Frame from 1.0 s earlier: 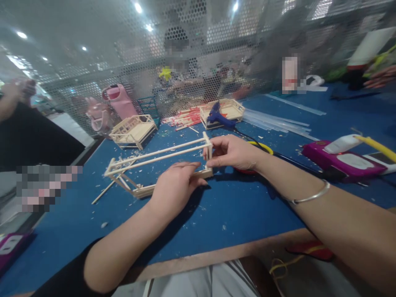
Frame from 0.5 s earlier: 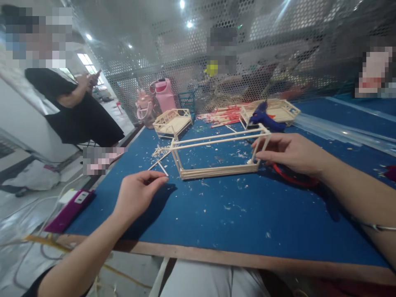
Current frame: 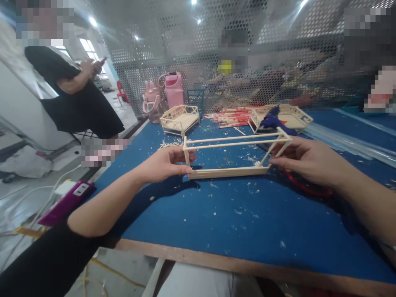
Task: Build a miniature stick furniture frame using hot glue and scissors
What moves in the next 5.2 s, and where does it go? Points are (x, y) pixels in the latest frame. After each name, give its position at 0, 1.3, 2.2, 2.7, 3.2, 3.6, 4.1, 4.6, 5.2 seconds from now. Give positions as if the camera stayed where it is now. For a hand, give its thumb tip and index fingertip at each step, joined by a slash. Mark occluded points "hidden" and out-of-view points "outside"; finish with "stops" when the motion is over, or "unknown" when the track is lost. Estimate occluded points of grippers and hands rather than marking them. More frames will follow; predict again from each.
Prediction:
rectangular wooden stick frame: (234, 155) (240, 155) (240, 156) (224, 148) (219, 146) (215, 149) (213, 149) (213, 149) (224, 156)
left hand: (195, 174)/(196, 155) (194, 169)/(196, 161) (195, 169)/(197, 162) (197, 153)/(196, 149) (210, 151)/(206, 132) (258, 166)/(258, 170) (259, 166)/(255, 171) (255, 166)/(253, 173) (258, 179)/(254, 167)
right hand: (267, 159)/(273, 156) (200, 175)/(193, 178) (197, 171)/(195, 178) (300, 153)/(307, 159) (260, 146)/(257, 146) (272, 164)/(260, 154) (274, 169)/(271, 171) (273, 168)/(271, 172) (264, 172)/(265, 174)

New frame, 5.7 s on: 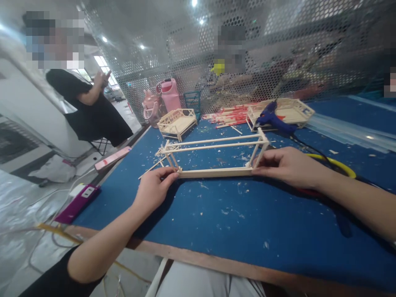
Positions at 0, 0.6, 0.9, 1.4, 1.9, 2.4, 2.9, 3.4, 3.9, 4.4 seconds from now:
rectangular wooden stick frame: (215, 157) (214, 155) (208, 154) (203, 153) (204, 143) (215, 166) stops
left hand: (177, 171)/(178, 173) (169, 180)/(169, 170) (220, 174)/(218, 165) (219, 169)/(216, 172) (220, 166)/(221, 155) (233, 179)/(230, 180) (234, 151)/(223, 154) (240, 151)/(244, 153) (265, 161)/(245, 172) (264, 171)/(253, 180)
right hand: (247, 172)/(255, 174) (246, 172)/(257, 173) (249, 170)/(257, 171) (265, 176)/(257, 167) (279, 127)/(282, 132) (287, 119)/(295, 139) (270, 141)/(273, 144) (283, 135)/(268, 134) (269, 153)/(279, 161) (267, 190)/(275, 186)

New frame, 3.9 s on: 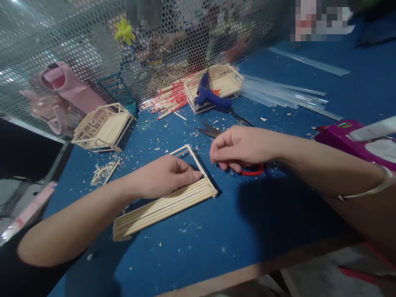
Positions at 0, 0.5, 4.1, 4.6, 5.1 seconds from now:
rectangular wooden stick frame: (163, 190) (164, 190) (159, 198) (161, 196) (168, 196)
left hand: (205, 174)/(191, 191) (207, 184)/(202, 195) unknown
right hand: (209, 158)/(219, 165) (215, 204)/(220, 195) (206, 202)/(218, 193) (206, 202)/(218, 193) (209, 204)/(221, 197)

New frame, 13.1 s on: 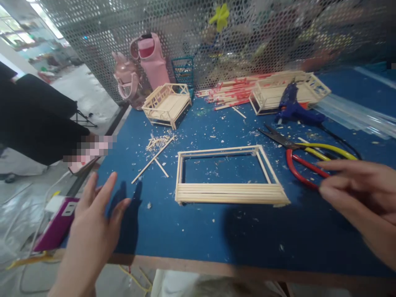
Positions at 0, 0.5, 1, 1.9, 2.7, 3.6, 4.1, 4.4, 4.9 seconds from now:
rectangular wooden stick frame: (226, 175) (228, 168) (221, 175) (218, 176) (225, 173) (222, 173) (223, 170) (224, 170) (216, 167)
left hand: (124, 195)/(120, 179) (181, 194)/(179, 190) (179, 194)/(180, 191) (180, 191)/(180, 190) (185, 194)/(181, 181) (183, 181)/(172, 170) (186, 182)/(170, 164) (185, 181)/(171, 167) (136, 168)/(138, 174)

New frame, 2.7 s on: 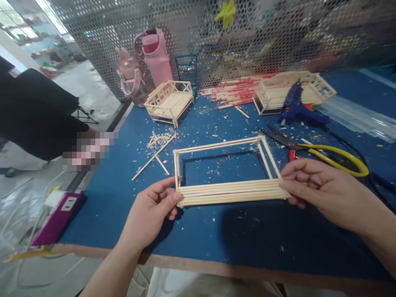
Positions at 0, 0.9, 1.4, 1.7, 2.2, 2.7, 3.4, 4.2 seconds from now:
rectangular wooden stick frame: (227, 172) (223, 171) (225, 169) (226, 169) (218, 165) (218, 165) (220, 167) (216, 168)
long thin wooden stick: (155, 157) (155, 157) (155, 157) (155, 157) (149, 156) (211, 155) (218, 173) (215, 176)
left hand: (186, 191)/(182, 179) (185, 178)/(173, 168) (188, 180)/(171, 161) (186, 179)/(172, 164) (136, 164)/(138, 171) (181, 156)/(184, 167) (185, 162)/(177, 154) (186, 167)/(174, 153)
right hand: (275, 182)/(282, 177) (297, 164)/(285, 170) (272, 171)/(276, 182) (266, 171)/(274, 186) (283, 141)/(288, 163) (243, 149)/(227, 146) (254, 164)/(249, 171) (272, 162)/(265, 169)

